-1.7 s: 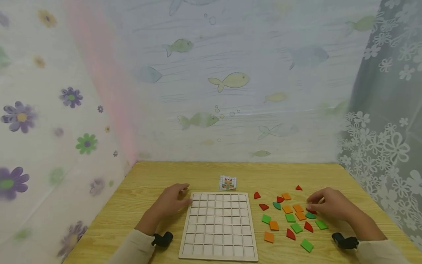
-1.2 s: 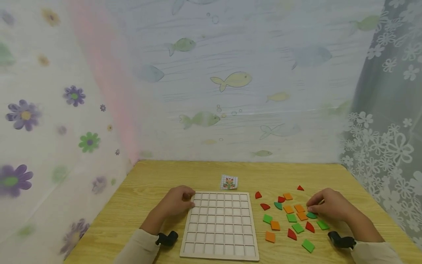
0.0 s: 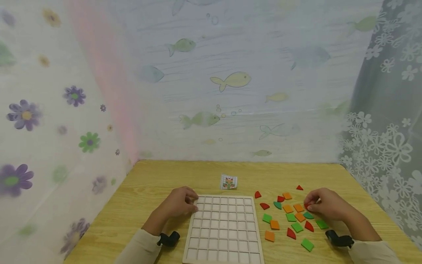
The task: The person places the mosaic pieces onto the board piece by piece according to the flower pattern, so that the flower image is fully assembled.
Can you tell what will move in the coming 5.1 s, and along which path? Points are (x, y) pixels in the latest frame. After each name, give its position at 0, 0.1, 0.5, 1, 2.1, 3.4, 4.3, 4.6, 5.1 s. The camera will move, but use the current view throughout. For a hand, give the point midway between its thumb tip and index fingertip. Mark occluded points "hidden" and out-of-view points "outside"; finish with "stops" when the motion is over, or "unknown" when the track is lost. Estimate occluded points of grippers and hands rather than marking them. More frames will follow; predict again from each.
red quarter-circle tile: (309, 206) (307, 206) (302, 202) (288, 196) (254, 197) (236, 210) stops
right hand: (303, 206) (302, 206) (297, 202) (284, 197) (253, 199) (234, 212) stops

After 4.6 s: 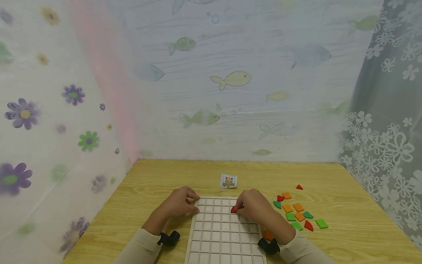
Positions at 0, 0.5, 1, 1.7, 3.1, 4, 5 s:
right hand: (234, 212) (232, 213) (231, 211) (232, 212) (258, 187) (285, 179) (297, 188)

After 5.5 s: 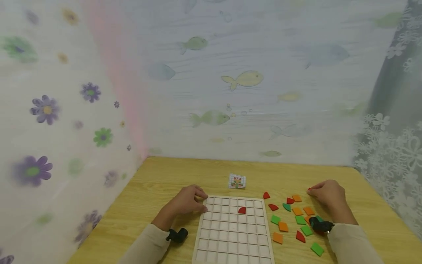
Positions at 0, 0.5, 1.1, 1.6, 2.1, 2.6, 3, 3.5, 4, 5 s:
small red triangle tile: hidden hidden hidden hidden (302, 187) (290, 184) (281, 184) (271, 185) (260, 190) (242, 200)

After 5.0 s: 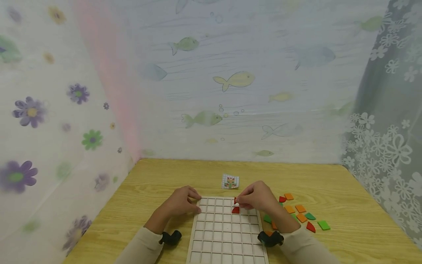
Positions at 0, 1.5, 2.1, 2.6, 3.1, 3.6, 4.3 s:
small red triangle tile: (235, 200) (229, 209) stops
right hand: (234, 200) (227, 209) (226, 209) (225, 210) (225, 210) (225, 211) (228, 207)

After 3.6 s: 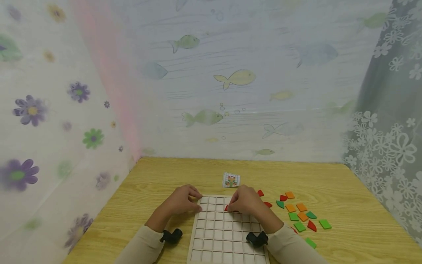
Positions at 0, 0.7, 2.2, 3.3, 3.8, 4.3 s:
right hand: (226, 210) (229, 206) (223, 207) (228, 201) (241, 191) (253, 190)

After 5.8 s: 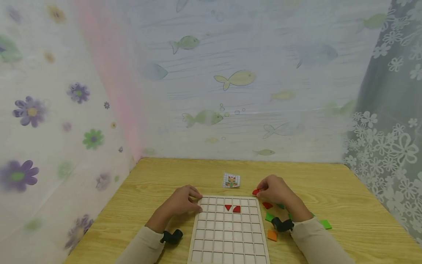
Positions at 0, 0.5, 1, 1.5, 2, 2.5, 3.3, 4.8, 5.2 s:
red quarter-circle tile: (256, 192) (247, 193) (236, 194) (230, 197) (224, 204) (221, 207) stops
right hand: (254, 193) (246, 193) (235, 194) (229, 197) (221, 203) (221, 206) (218, 209) (226, 206) (235, 203)

